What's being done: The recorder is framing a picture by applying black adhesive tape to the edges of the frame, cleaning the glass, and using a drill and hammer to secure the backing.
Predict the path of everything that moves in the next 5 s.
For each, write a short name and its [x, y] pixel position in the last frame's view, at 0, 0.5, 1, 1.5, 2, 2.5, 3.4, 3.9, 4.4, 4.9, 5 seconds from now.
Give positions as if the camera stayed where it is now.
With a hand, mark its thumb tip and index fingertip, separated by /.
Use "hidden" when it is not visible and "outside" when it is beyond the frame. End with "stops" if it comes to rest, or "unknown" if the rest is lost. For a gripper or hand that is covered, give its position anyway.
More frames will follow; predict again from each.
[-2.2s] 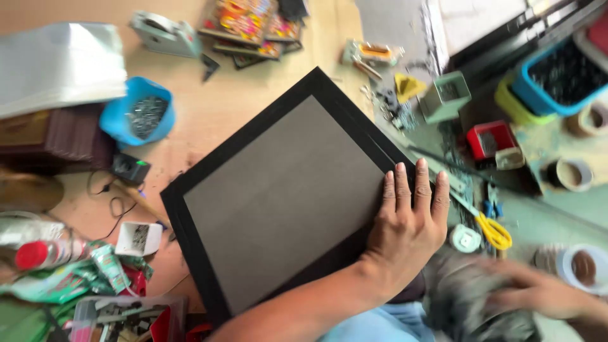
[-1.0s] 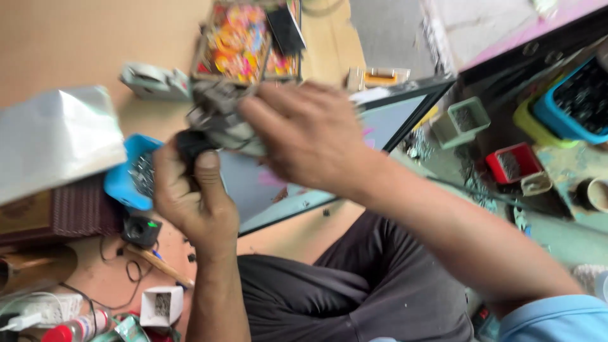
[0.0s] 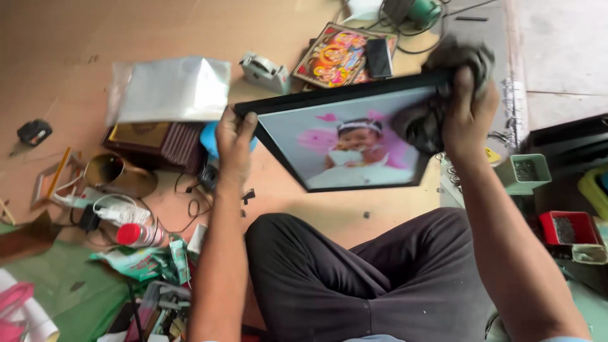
black picture frame with baby photo: [347, 141] [296, 139] [291, 161] [342, 126] [410, 224] [414, 269] [368, 264] [372, 264] [388, 276] [338, 265] [349, 255]
camouflage cloth: [447, 90] [254, 69] [389, 130] [487, 157] [546, 212] [572, 308] outside outside stops
left hand: [247, 115]/[245, 108] [244, 108]/[238, 108] [213, 143]/[199, 129] [228, 105]/[227, 121] [258, 193]/[268, 171] [317, 236]/[328, 224] [284, 231]/[278, 231] [280, 248]/[272, 244] [274, 266]/[260, 251] [285, 264]/[276, 251] [336, 236]/[328, 216]
right hand: [463, 71]/[449, 71] [273, 89]/[282, 62] [388, 160]/[403, 153] [497, 148]/[492, 152] [555, 252]/[546, 239] [568, 286]/[567, 289] [587, 341]/[583, 335] outside outside [391, 218]/[395, 213] [398, 212]/[402, 207]

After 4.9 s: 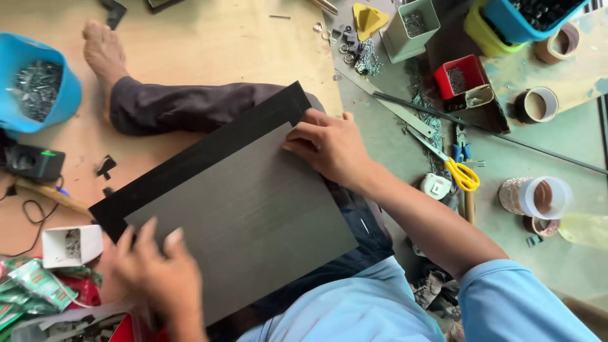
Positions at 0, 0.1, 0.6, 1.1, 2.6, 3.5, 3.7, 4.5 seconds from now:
black picture frame with baby photo: [242, 219] [251, 207] [260, 189] [257, 189] [245, 201] [243, 202] [242, 203] [243, 191]
small black rubber bumper: hidden hidden [322, 112] [308, 115] [302, 117] [298, 116] [298, 116] [315, 114]
small metal screw: hidden hidden hidden hidden [517, 86] [326, 113] [319, 117] [325, 114]
left hand: [180, 229]/[161, 221] [232, 183]/[211, 163] [327, 131]/[320, 101] [311, 129]/[305, 113] [312, 128]/[305, 118] [310, 125]/[298, 115] [310, 125]/[298, 115] [326, 125]/[317, 113]
right hand: [294, 148]/[297, 141] [301, 137]/[304, 130] [458, 66]/[454, 69] [475, 99]/[486, 92] [505, 88]/[502, 86] [333, 108]/[333, 108] [322, 111]/[324, 111] [325, 110]/[332, 112]

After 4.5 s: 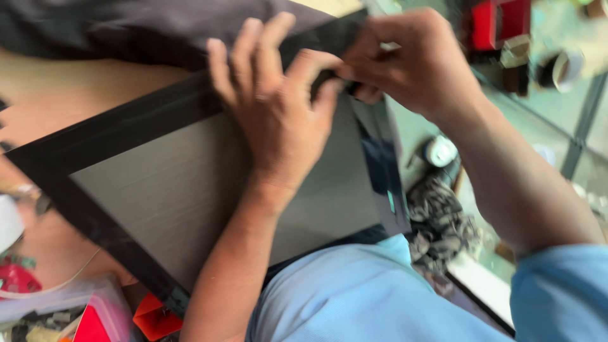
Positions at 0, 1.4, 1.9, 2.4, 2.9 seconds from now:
black picture frame with baby photo: [228, 181] [248, 190] [239, 192] [238, 189] [230, 192]
small wooden-handled hammer: hidden [478, 174] [491, 102] [465, 106] [446, 109]
small black rubber bumper: [334, 73] [342, 90] [327, 80] [327, 80] [319, 76]
left hand: [340, 86]/[333, 70] [337, 94]/[329, 76] [341, 108]/[316, 51] [338, 109]/[306, 47] [331, 102]/[325, 57]
right hand: [344, 65]/[352, 68] [465, 171]/[482, 159] [517, 138]/[515, 132] [431, 133]/[414, 108] [451, 143]/[461, 141]

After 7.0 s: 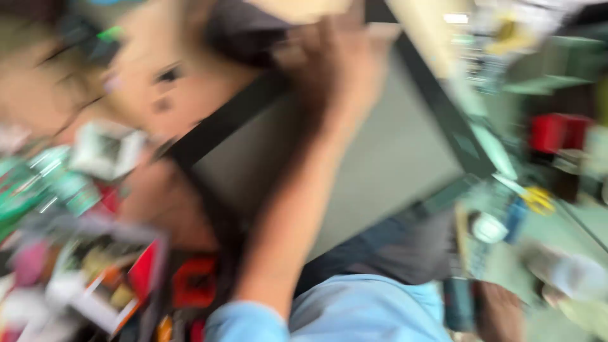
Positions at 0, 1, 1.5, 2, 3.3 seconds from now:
black picture frame with baby photo: [328, 157] [371, 120] [363, 123] [378, 117] [349, 117]
teal cordless drill: [463, 304] [479, 287] stops
left hand: [395, 40]/[367, 3] [454, 114]/[439, 55] [471, 127]/[452, 55] [521, 204]/[546, 191] [448, 137]/[457, 120]
right hand: [469, 316]/[466, 299] outside unknown

